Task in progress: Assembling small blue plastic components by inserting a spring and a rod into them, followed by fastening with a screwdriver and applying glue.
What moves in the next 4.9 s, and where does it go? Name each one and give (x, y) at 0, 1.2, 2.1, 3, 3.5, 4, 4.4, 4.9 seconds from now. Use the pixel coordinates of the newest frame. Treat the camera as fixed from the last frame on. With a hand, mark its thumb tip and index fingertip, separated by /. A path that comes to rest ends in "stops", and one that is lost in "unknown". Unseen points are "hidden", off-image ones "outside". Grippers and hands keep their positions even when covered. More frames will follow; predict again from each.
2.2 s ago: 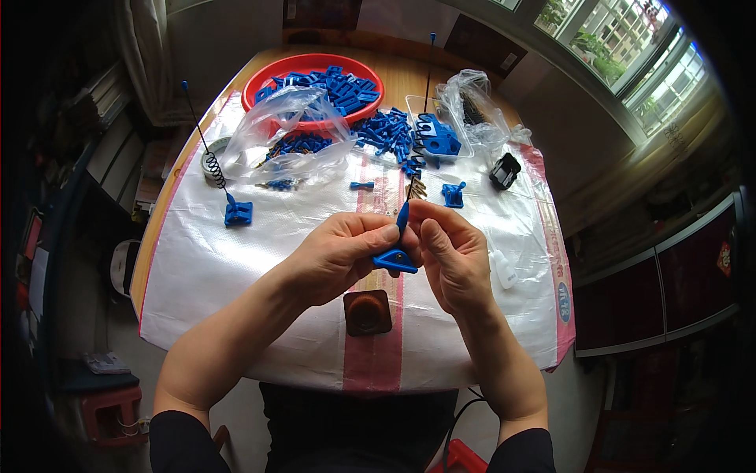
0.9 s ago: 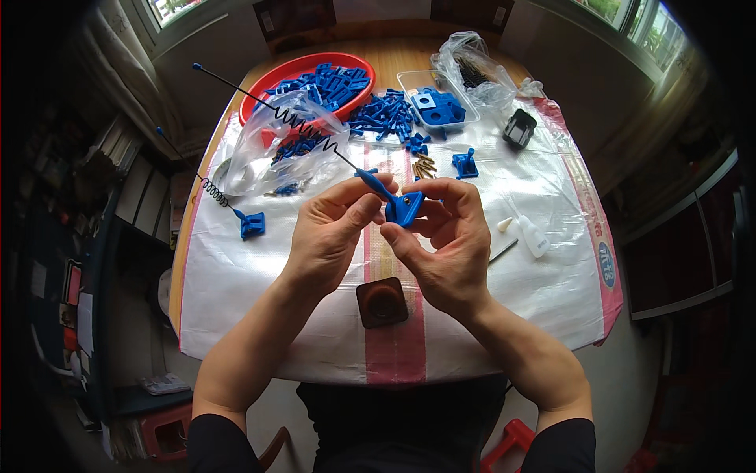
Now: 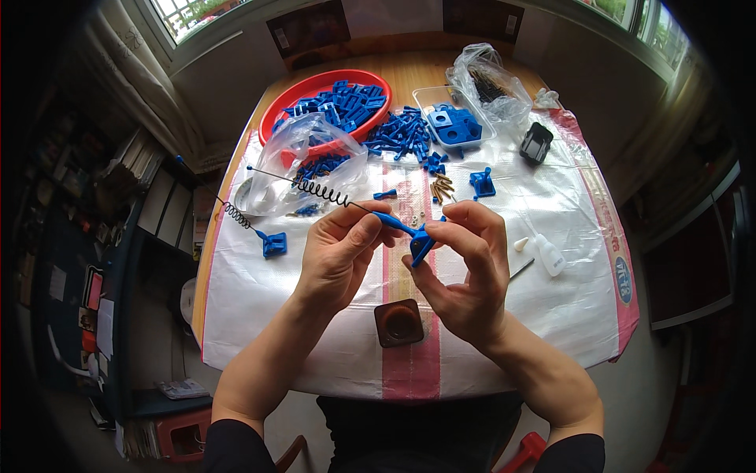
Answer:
blue spring antenna assembly: (380, 216) (381, 217) (386, 216) (392, 232) (395, 233) (398, 227) (409, 222) (412, 220)
left hand: (368, 220)/(386, 206) (374, 228)/(390, 207) (369, 218)/(393, 206) (378, 224)/(397, 224) (382, 224)/(403, 226) (386, 226)/(410, 222) (392, 234)/(412, 227) (400, 241)/(415, 232)
right hand: (416, 259)/(432, 224) (414, 260)/(433, 236) (406, 273)/(429, 233) (409, 275)/(396, 250) (415, 274)/(399, 253) (410, 272)/(395, 257) (414, 267)/(403, 252) (408, 271)/(419, 253)

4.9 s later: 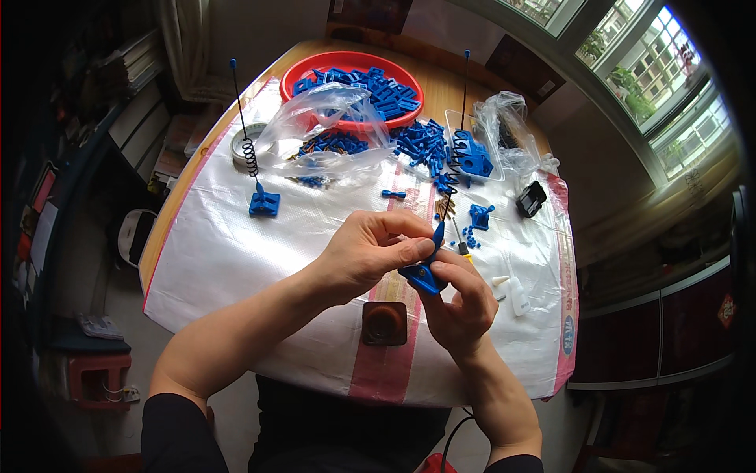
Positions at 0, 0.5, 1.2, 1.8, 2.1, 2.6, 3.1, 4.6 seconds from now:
blue spring antenna assembly: (439, 231) (440, 233) (447, 240) (446, 242) (443, 247) (447, 247) (453, 236) (454, 243)
left hand: (426, 247)/(437, 243) (431, 250)/(440, 245) (433, 252)/(435, 243) (420, 252)/(422, 241) (420, 252)/(421, 242) (423, 257)/(427, 240) (433, 282)/(444, 253) (426, 278)/(449, 274)
right hand: (413, 276)/(439, 263) (413, 274)/(439, 266) (455, 252)/(453, 238) (448, 249)/(441, 236) (441, 254)/(437, 240) (444, 253)/(441, 241) (466, 236)/(451, 227) (464, 244)/(441, 236)

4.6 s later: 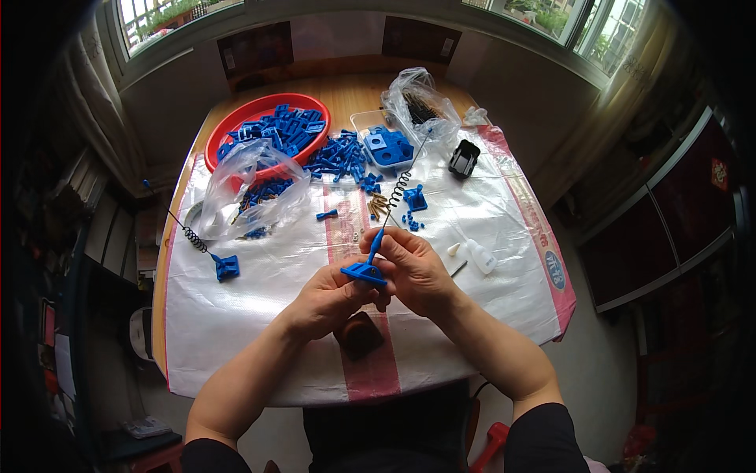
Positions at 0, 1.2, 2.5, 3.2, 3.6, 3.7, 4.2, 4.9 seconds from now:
blue spring antenna assembly: (378, 239) (374, 235) (373, 240) (375, 246) (380, 249) (378, 250) (379, 249) (391, 229)
left hand: (360, 281)/(388, 267) (356, 260)/(382, 256) (361, 266)/(384, 264) (354, 267)/(389, 268) (368, 265)/(382, 270) (370, 265)/(381, 271) (371, 263)/(387, 271) (305, 264)/(306, 250)
right hand: (387, 236)/(367, 237) (387, 240)/(369, 236) (376, 254)/(367, 247) (383, 254)/(368, 250) (385, 256)/(373, 250) (385, 257)/(375, 251) (385, 257)/(376, 252) (400, 228)/(388, 225)

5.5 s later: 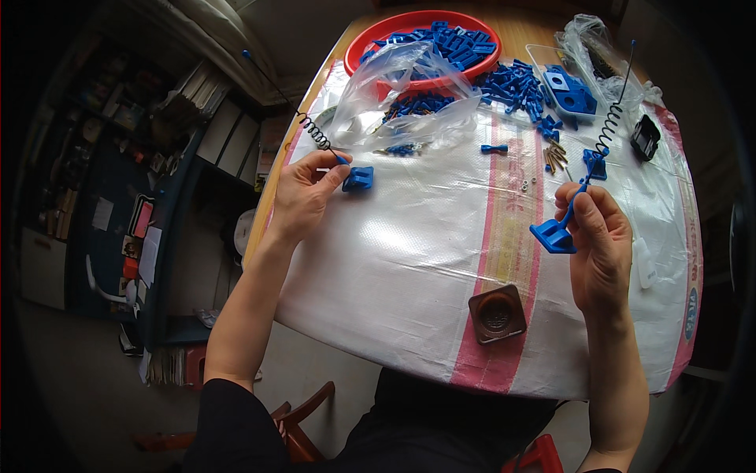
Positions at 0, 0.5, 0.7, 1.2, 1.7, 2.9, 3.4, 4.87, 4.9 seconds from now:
blue spring antenna assembly: (582, 189) (577, 197) (579, 195) (579, 196) (578, 197) (572, 200) (567, 200) (552, 198) (552, 200)
blue spring antenna assembly: (339, 158) (354, 162) (355, 162) (350, 168) (364, 174) (359, 172) (355, 169) (350, 156) (350, 156)
left hand: (348, 169)/(351, 162) (345, 169)/(371, 161) (345, 170)/(371, 162) (347, 177)/(364, 168) (368, 193)/(375, 174) (371, 188)/(370, 180) (365, 182)/(360, 171) (546, 217)/(549, 227) (546, 218)/(549, 228)
right hand: (583, 201)/(570, 191) (580, 207)/(570, 198) (580, 208)/(569, 199) (577, 208)/(569, 202) (579, 209)/(570, 201) (575, 210)/(563, 200) (568, 208)/(555, 197) (565, 207)/(542, 194) (564, 206)/(540, 195)

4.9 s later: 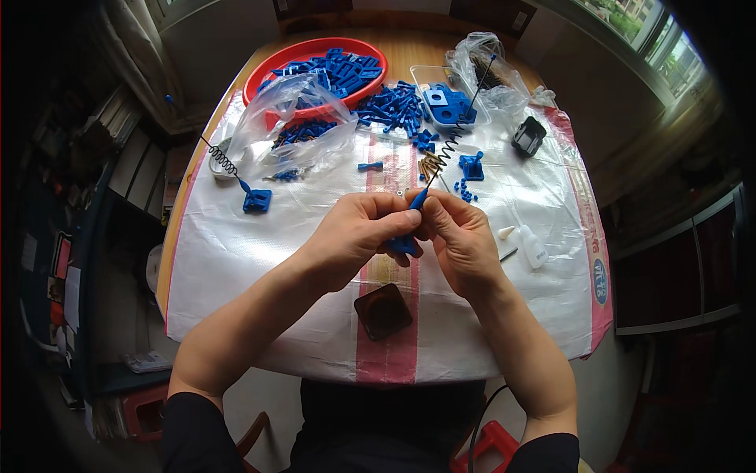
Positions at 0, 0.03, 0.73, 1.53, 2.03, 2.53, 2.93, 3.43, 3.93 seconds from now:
blue spring antenna assembly: (419, 199) (419, 201) (416, 210) (416, 216) (417, 213) (414, 215) stops
left hand: (414, 216)/(421, 225) (414, 217)/(421, 225) (408, 219)/(413, 228) (410, 221)/(414, 232) (414, 219)/(416, 229) (401, 213)/(410, 224) (403, 215)/(411, 225) (398, 210)/(411, 221) (395, 215)/(410, 218)
right hand: (431, 204)/(410, 197) (430, 204)/(409, 198) (418, 213)/(405, 204) (424, 216)/(413, 207) (425, 212)/(415, 204) (425, 208)/(406, 203) (422, 210)/(404, 201) (415, 218)/(404, 203) (412, 221)/(400, 202)

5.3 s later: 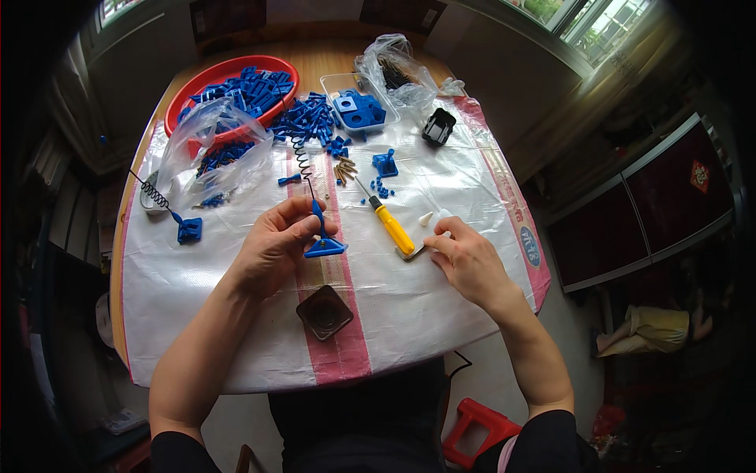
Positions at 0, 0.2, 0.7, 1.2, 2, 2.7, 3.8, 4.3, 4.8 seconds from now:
blue spring antenna assembly: (317, 209) (316, 211) (319, 208) (318, 210) (326, 217) (335, 225) stops
yellow-handled screwdriver: (389, 221) (389, 221) (400, 213) (393, 242) (393, 242) hidden hidden hidden hidden
thin metal tool with bent tip: (417, 253) (415, 257) (415, 254) (414, 250) (392, 225) (347, 218) (330, 219) (326, 221) (325, 222)
left hand: (315, 219)/(321, 205) (315, 220)/(322, 206) (319, 215)/(329, 208) (320, 216)/(330, 211) (324, 227)/(339, 212) (331, 235)/(349, 227) stops
right hand: (438, 252)/(436, 247) (431, 249)/(430, 243) (435, 255)/(429, 248) (429, 247)/(433, 244) (419, 211)/(396, 218) (361, 234)/(360, 220) (363, 234)/(360, 223) stops

